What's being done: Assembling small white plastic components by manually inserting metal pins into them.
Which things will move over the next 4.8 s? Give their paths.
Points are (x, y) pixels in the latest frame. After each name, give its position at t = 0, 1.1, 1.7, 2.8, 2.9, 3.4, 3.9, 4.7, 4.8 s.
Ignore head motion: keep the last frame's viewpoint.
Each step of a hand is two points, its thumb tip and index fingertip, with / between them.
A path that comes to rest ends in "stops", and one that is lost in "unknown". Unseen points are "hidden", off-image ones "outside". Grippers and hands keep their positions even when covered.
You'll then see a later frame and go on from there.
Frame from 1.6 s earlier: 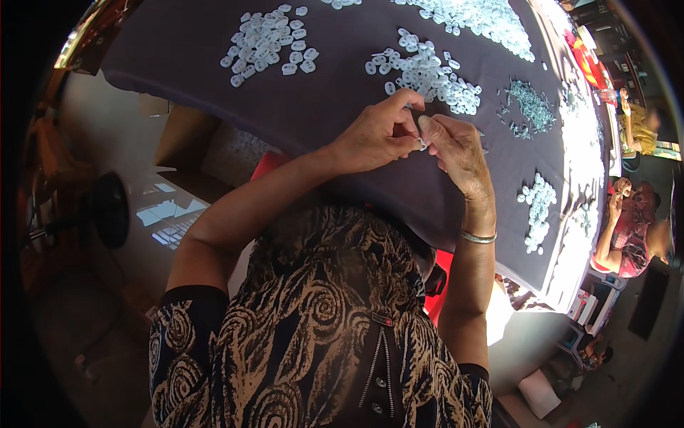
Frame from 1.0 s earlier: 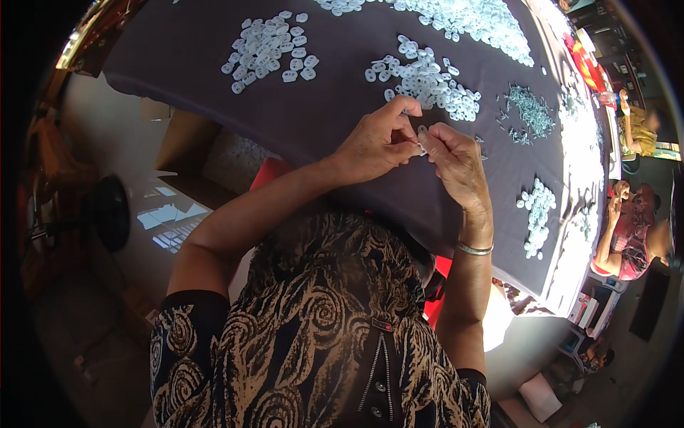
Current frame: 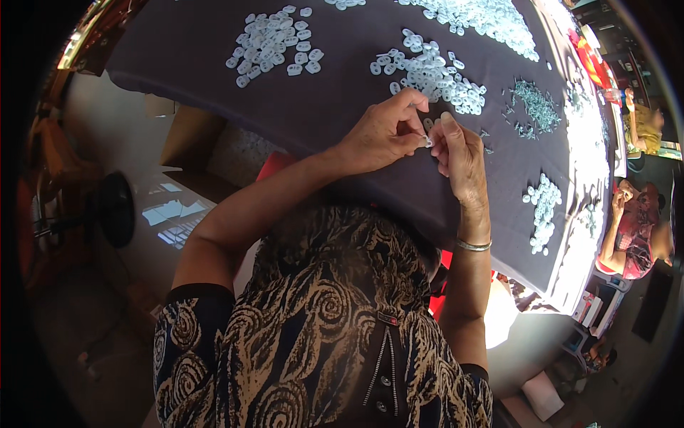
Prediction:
small white plastic insert: (427, 142) (414, 112) (418, 116) (424, 135) (424, 136) (424, 135) (423, 136) hidden hidden
left hand: (421, 139)/(425, 113) (409, 112)/(407, 97) (413, 116)/(410, 98) (420, 136)/(421, 104) (419, 135)/(421, 104) (419, 135)/(421, 104) (417, 134)/(422, 105) (420, 132)/(422, 118) (420, 131)/(422, 117)
right hand: (449, 113)/(434, 142) (438, 125)/(434, 109) (447, 141)/(450, 136) (440, 120)/(437, 114) (440, 120)/(437, 114) (438, 122)/(435, 115) (433, 126)/(431, 122) (418, 139)/(426, 127) (419, 139)/(426, 126)

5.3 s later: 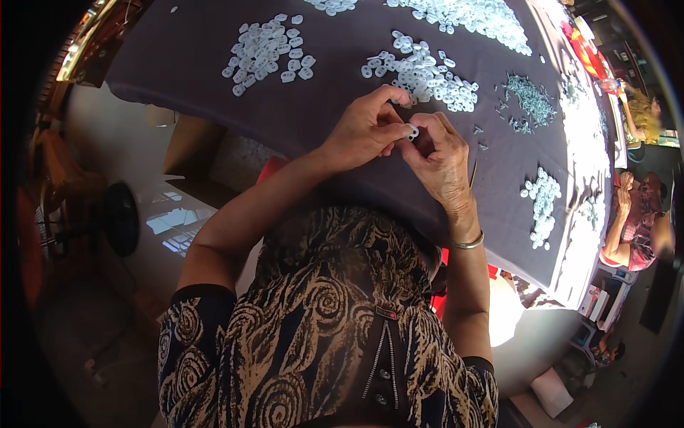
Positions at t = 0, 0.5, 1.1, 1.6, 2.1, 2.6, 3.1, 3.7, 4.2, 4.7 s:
white oval plastic shell: (411, 132) (412, 140) (401, 128) (354, 84) (337, 72) (318, 60) stops
white oval plastic shell: hidden hidden hidden (431, 126) (424, 127) (415, 121) (421, 131) (424, 127) (416, 116) (433, 134)
left hand: (410, 129)/(411, 107) (409, 133)/(420, 112) (399, 121)/(412, 103) (352, 81)/(351, 77) (356, 74)/(352, 63) (388, 99)/(389, 100) (388, 102)/(378, 126) (398, 116)/(389, 122) (405, 124)/(411, 97) (385, 109)/(390, 92)
right hand: (408, 139)/(413, 121) (402, 143)/(414, 135) (401, 139)/(413, 130) (452, 127)/(454, 124) (429, 131)/(434, 124) (421, 126)/(423, 115) (425, 132)/(424, 124) (425, 128)/(432, 126) (421, 120)/(429, 112) (438, 136)/(439, 130)

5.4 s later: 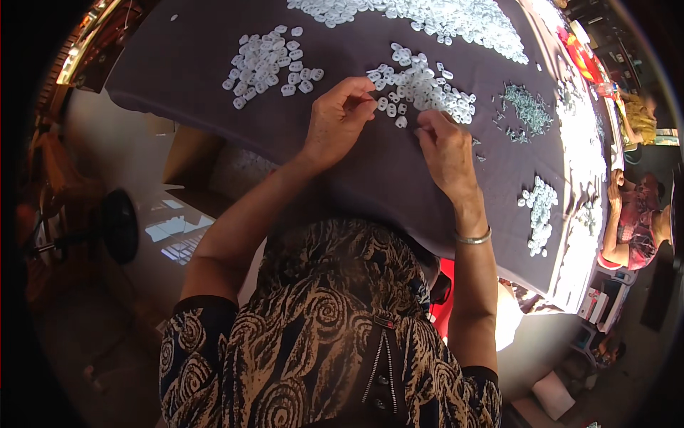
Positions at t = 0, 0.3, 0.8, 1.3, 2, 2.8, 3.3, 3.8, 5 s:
white oval plastic shell: (429, 137) (428, 134) hidden hidden hidden hidden (447, 162) (447, 162) hidden
small white plastic insert: hidden (383, 107) (411, 140) (409, 149) (409, 136) (404, 139) (400, 134) (409, 144) (414, 148)
left hand: (373, 105)/(373, 88) (380, 114)/(384, 101) (405, 137)/(411, 115) (407, 138)/(413, 128) (405, 141)/(405, 118) (398, 138)/(404, 113) (395, 135)/(399, 112) (405, 146)/(407, 125) (410, 152)/(411, 126)
right hand: (423, 130)/(422, 122) (434, 134)/(434, 124) (415, 142)/(420, 125) (414, 148)/(412, 137) (419, 137)/(414, 134) (418, 144)/(416, 145) (479, 138)/(482, 134) (490, 151)/(494, 153) (436, 134)/(430, 136)

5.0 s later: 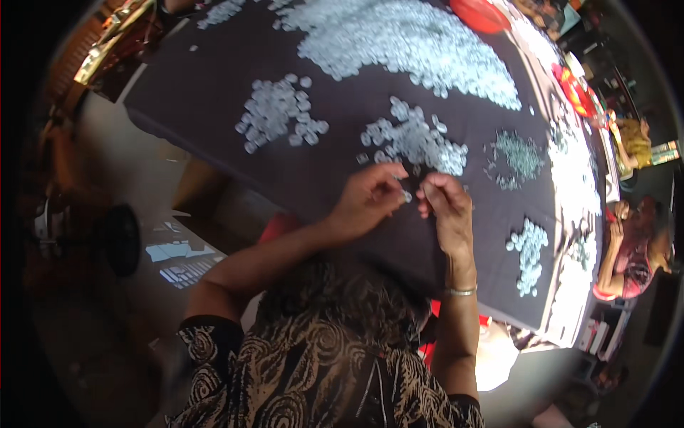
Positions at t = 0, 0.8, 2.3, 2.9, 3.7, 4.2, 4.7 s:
right hand: (426, 183)/(421, 184) (427, 185)/(421, 189) (420, 187)/(414, 192) (412, 193)/(410, 194) (409, 190)/(413, 195) (419, 180)/(412, 195) (436, 177)/(427, 187)

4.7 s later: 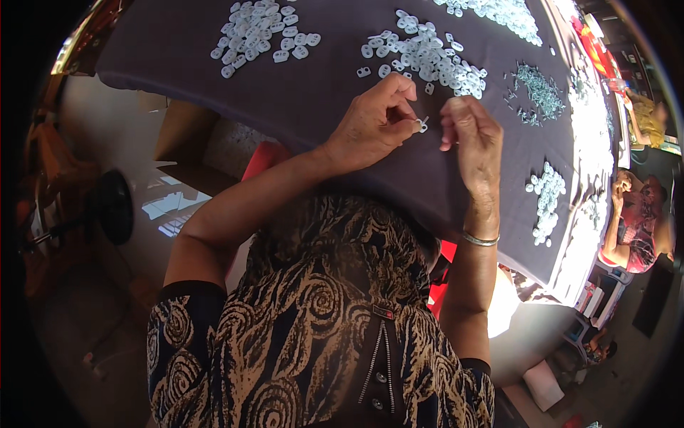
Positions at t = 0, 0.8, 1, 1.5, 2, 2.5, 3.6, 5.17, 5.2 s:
white oval plastic shell: hidden (455, 138) (453, 138) (450, 135) (452, 128) (449, 125) (423, 115) stops
small white plastic insert: (421, 126) (411, 116) (411, 117) (412, 118) (413, 118) (415, 121) (418, 130) hidden hidden
thin metal pin: (425, 119) (413, 108) (414, 108) (415, 110) (416, 110) (418, 113) (421, 124) hidden hidden
left hand: (417, 126)/(411, 103) (407, 115)/(404, 90) (408, 116)/(405, 91) (408, 115)/(405, 95) (407, 115)/(406, 95) (410, 119)/(411, 96) (411, 129)/(420, 102) (412, 119)/(416, 101) (413, 119)/(417, 101)
right hand: (456, 101)/(443, 112) (459, 140)/(462, 133) (456, 140)/(461, 136) (453, 139)/(458, 133) (458, 132)/(454, 119) (452, 128)/(454, 122) (430, 116)/(425, 103) (412, 128)/(413, 108) (411, 127)/(413, 108)

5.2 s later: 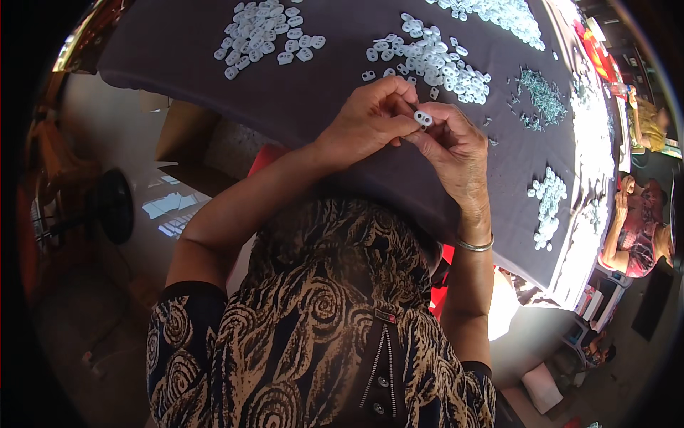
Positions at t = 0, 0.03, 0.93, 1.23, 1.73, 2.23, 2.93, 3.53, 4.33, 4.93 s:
white oval plastic shell: (423, 118) (424, 118) (419, 136) (418, 136) (408, 134) (403, 118) hidden hidden hidden hidden
left hand: (417, 124)/(422, 105) (418, 123)/(422, 106) (419, 127)/(432, 110) (415, 126)/(437, 110) (406, 124)/(433, 107) (402, 103)/(421, 84) (329, 39)/(330, 29) (417, 118)/(424, 88) (412, 112)/(425, 97) (412, 119)/(419, 98)
right hand: (416, 132)/(418, 112) (416, 131)/(418, 112) (401, 138)/(420, 130) (398, 138)/(418, 139) (397, 133)/(412, 139) (398, 132)/(415, 135) (439, 97)/(443, 90) (427, 119)/(425, 113) (417, 118)/(426, 114) (424, 120)/(423, 120)

